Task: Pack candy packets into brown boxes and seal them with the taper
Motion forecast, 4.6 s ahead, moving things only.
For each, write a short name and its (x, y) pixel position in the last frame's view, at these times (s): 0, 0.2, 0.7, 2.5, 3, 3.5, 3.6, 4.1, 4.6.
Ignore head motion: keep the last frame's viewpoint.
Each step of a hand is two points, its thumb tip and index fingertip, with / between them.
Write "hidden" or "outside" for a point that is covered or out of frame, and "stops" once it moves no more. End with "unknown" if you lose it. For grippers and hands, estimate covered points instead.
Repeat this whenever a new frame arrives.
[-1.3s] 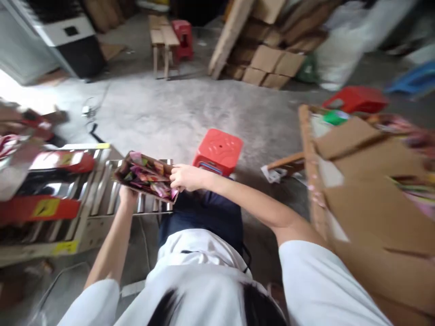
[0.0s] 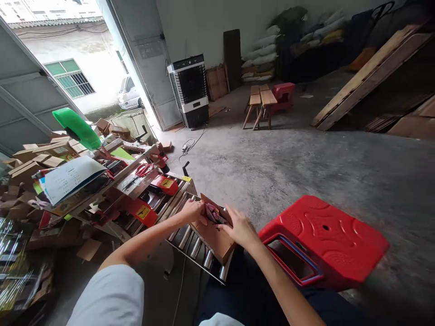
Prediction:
brown cardboard box of candy packets: hidden hidden hidden hidden outside (204, 229) (202, 225) (204, 231) (203, 226)
left hand: (210, 227)/(204, 214) (208, 223)/(207, 203) (214, 223)/(215, 223) unknown

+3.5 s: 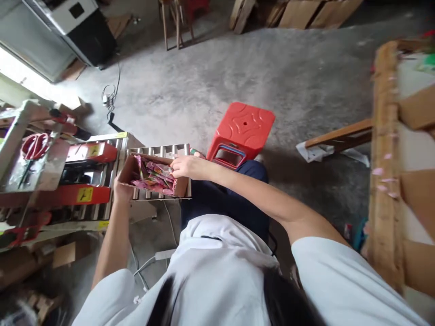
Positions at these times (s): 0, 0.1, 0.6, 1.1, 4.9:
left hand: (120, 167)/(131, 160) (118, 168)/(124, 163) (138, 189)/(144, 170) (137, 161)/(134, 163) (148, 175)/(148, 175)
right hand: (179, 170)/(178, 179) (175, 173)/(165, 175) (151, 193)/(148, 193) (158, 175)/(155, 165) (193, 185)/(194, 193)

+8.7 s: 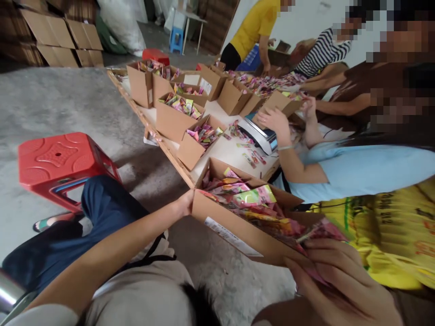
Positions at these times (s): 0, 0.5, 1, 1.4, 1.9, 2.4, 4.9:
brown cardboard box of candy packets: (255, 216) outside outside outside outside outside hidden
brown cardboard box of candy packets: (201, 142) hidden hidden hidden hidden hidden (113, 192)
right hand: (290, 258)/(304, 276) (74, 234)/(97, 234) outside outside outside outside (151, 221)/(145, 225)

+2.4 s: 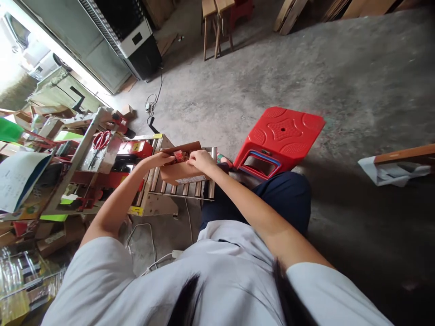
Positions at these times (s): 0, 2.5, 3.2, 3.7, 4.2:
brown cardboard box of candy packets: hidden outside (164, 173) (169, 174) (173, 173)

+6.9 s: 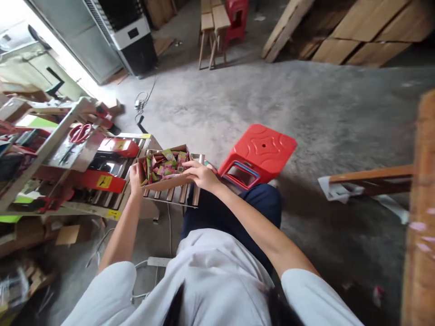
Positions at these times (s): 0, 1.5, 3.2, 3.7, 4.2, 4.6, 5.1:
brown cardboard box of candy packets: hidden hidden hidden (338, 249) (158, 173) (160, 173) (161, 171)
left hand: (141, 160)/(145, 166) (156, 173)/(156, 169) (423, 301)/(382, 305) unknown
right hand: (187, 176)/(182, 173) (169, 171)/(167, 160) unknown

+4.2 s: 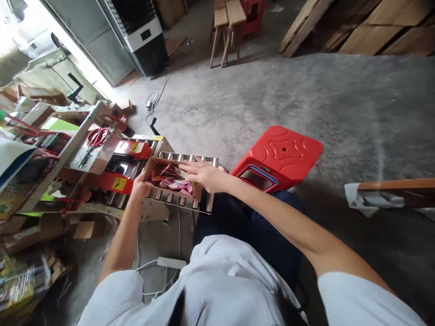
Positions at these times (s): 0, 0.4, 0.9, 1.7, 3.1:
right hand: (201, 182)/(188, 184) (176, 198)/(168, 183) (184, 179)/(181, 155) (185, 181)/(180, 176) unknown

